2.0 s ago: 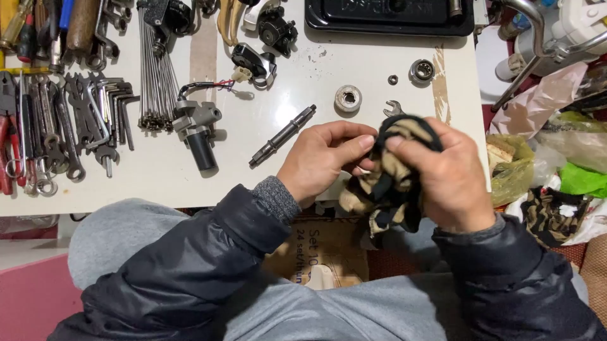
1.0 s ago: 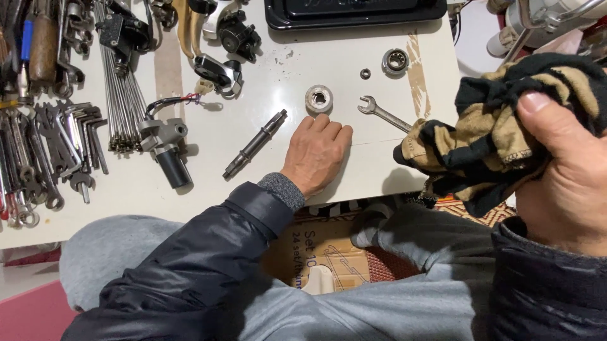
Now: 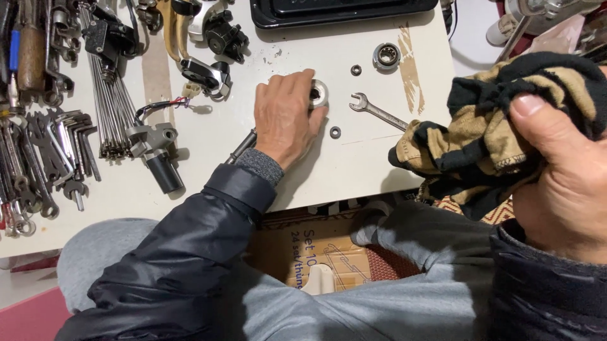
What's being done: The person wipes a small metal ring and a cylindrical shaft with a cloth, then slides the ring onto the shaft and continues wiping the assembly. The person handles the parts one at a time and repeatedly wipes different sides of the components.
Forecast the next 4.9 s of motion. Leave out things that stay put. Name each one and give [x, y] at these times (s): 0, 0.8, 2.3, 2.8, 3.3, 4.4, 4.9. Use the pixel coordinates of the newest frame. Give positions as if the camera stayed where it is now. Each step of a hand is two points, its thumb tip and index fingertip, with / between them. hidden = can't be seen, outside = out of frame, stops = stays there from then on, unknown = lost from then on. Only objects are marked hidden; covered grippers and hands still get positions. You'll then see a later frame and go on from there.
black and tan cloth: [493, 134] [478, 136] [436, 133] [332, 167] [323, 177] [316, 186] [328, 189]
flat silver metal ring: [316, 94] [362, 141] [356, 146] hidden hidden hidden hidden
threaded metal bearing cup: hidden [310, 99] [342, 120] [317, 139] [287, 161] [295, 160] [304, 163]
left hand: [325, 106]/[311, 75] [361, 155]/[362, 125] [339, 143]/[344, 101] [305, 167]/[308, 121] [297, 180]/[294, 146] [301, 164]/[307, 132] [308, 174]/[313, 137]
right hand: [524, 99]/[534, 70] [508, 102]/[520, 76] [456, 102]/[464, 77] [321, 161]/[321, 120] [320, 167]/[319, 140] [311, 150]/[320, 168] [320, 148]/[316, 139]

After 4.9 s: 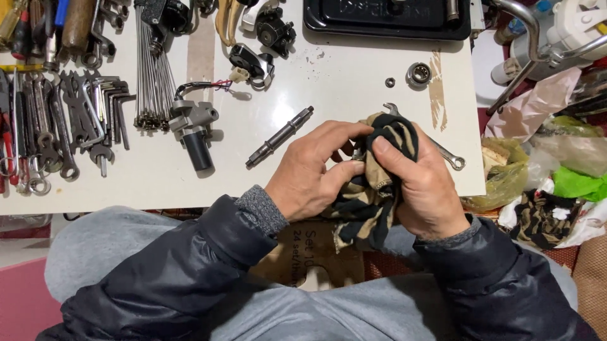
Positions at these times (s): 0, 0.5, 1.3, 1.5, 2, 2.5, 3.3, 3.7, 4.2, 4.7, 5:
black and tan cloth: [377, 178] [383, 175] [378, 181] [378, 180] [371, 148] [374, 146] [376, 159] [382, 150] [379, 169] [374, 174] [385, 124]
threaded metal bearing cup: [358, 152] [361, 154] [363, 152] [367, 139] hidden hidden hidden hidden [374, 130] [372, 133] hidden
left hand: [359, 162]/[369, 129] [375, 169]/[372, 135] [369, 166]/[369, 133] [360, 154]/[369, 119] [355, 150]/[364, 122] [361, 148]/[367, 121] [368, 150]/[366, 127] [371, 144]/[370, 116] [372, 141]/[373, 117] [372, 142]/[370, 119] [357, 146]/[380, 110]
right hand: [378, 139]/[369, 132] [384, 137]/[386, 134] [384, 130]/[378, 135] [392, 123]/[382, 128] [364, 163]/[366, 134] [366, 144]/[367, 137] [381, 125]/[379, 119] [385, 117]/[382, 105] [394, 106]/[390, 133] [396, 105]/[375, 110] [377, 129]/[382, 108]

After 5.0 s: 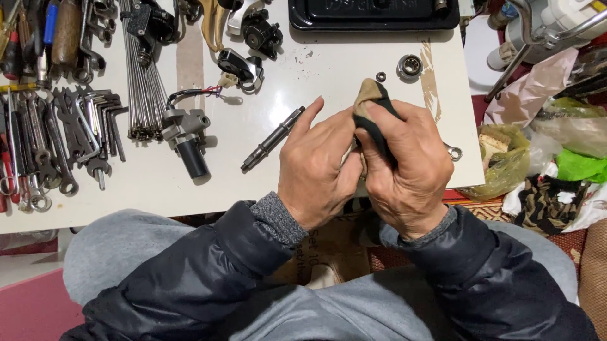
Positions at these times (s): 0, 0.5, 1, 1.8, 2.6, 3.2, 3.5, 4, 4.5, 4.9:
black and tan cloth: [372, 123] [366, 129] [371, 124] [372, 164] [377, 150] [374, 140] [374, 145] [383, 142] [384, 158] [377, 176]
threaded metal bearing cup: hidden hidden hidden [361, 133] [365, 122] [351, 115] [353, 110] [349, 109] [353, 143] [362, 137]
left hand: [347, 146]/[367, 109] [345, 144]/[355, 136] [352, 146]/[365, 118] [367, 147]/[363, 117] [373, 144]/[352, 100] [349, 124]/[347, 90] [347, 115]/[352, 87] [346, 117]/[351, 82] [354, 122]/[359, 151] [363, 145]/[370, 119]
right hand: [365, 129]/[368, 107] [360, 125]/[359, 109] [365, 126]/[363, 109] [371, 106]/[350, 106] [395, 102]/[385, 88] [360, 123]/[371, 96] [376, 112]/[379, 95] [404, 121]/[382, 106] [369, 148]/[371, 140] [372, 138]/[378, 136]

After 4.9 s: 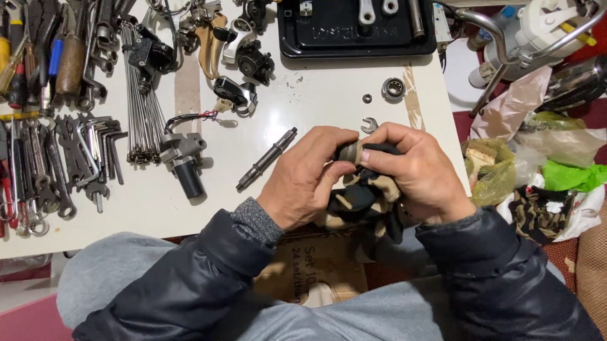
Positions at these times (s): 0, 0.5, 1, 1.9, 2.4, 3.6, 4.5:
black and tan cloth: [365, 189] [368, 159] [363, 182] [360, 192] [361, 168] [357, 158] [363, 164]
threaded metal bearing cup: [348, 153] [335, 150] [344, 153] [338, 147] [341, 155] [339, 139] hidden
left hand: [350, 161]/[355, 137] [334, 128]/[350, 152] [344, 147]/[339, 155] [346, 152]/[341, 132] [337, 136]/[344, 147] [334, 136]/[349, 139] [348, 140]/[342, 155]
right hand: [359, 154]/[364, 152] [364, 146]/[362, 136] [354, 156]/[354, 150] [350, 153]/[349, 141] [352, 157]/[342, 151] [355, 146]/[355, 134] [358, 155]/[356, 150]

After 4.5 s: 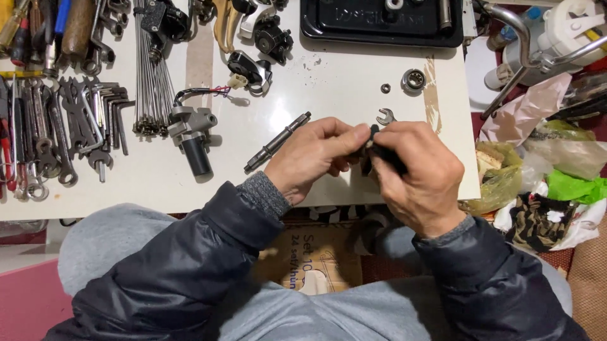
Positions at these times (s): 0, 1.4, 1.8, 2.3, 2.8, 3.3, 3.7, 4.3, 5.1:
black and tan cloth: [381, 156] [502, 144] [486, 139] [454, 143] [409, 170] [402, 171] [377, 140] [384, 143] [389, 143]
flat silver metal ring: hidden [379, 152] [379, 152] [374, 153] [366, 153] [356, 142] hidden hidden [367, 165]
left hand: [368, 130]/[358, 145] [337, 154]/[337, 137] [384, 164]/[368, 144] [381, 155]/[379, 150] [372, 153]/[362, 146] [360, 144]/[354, 132] [371, 139]/[370, 143] [365, 147]/[371, 133] [370, 146]/[376, 145]
right hand: [377, 147]/[376, 141] [562, 91]/[576, 91] [558, 81]/[553, 90] [510, 107]/[515, 108] [420, 144]/[424, 139] [402, 171]/[403, 155] [372, 133]/[381, 121] [373, 127]/[388, 137] [379, 127]/[387, 132]

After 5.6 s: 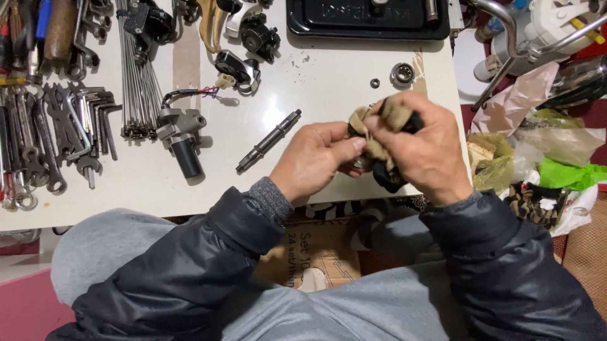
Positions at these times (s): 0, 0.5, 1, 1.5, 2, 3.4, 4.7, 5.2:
black and tan cloth: [384, 140] [387, 134] [400, 133] [392, 136] [401, 135] [393, 139] [388, 139] [397, 144]
flat silver metal ring: [359, 161] [352, 121] [355, 122] [355, 121] [356, 120] [364, 120] [360, 130] [362, 132]
left hand: [362, 142]/[368, 140] [349, 119]/[356, 105] [349, 127]/[352, 117] [356, 132]/[359, 111] [346, 118]/[358, 113] [359, 131]/[365, 111] [356, 141]/[367, 120] [364, 137]/[367, 122]
right hand: [390, 112]/[401, 122] [390, 108]/[389, 95] [402, 102]/[403, 103] [385, 111]/[387, 107] [397, 109]/[395, 99] [390, 107]/[395, 106] [381, 101]/[383, 118] [383, 113]/[389, 101]

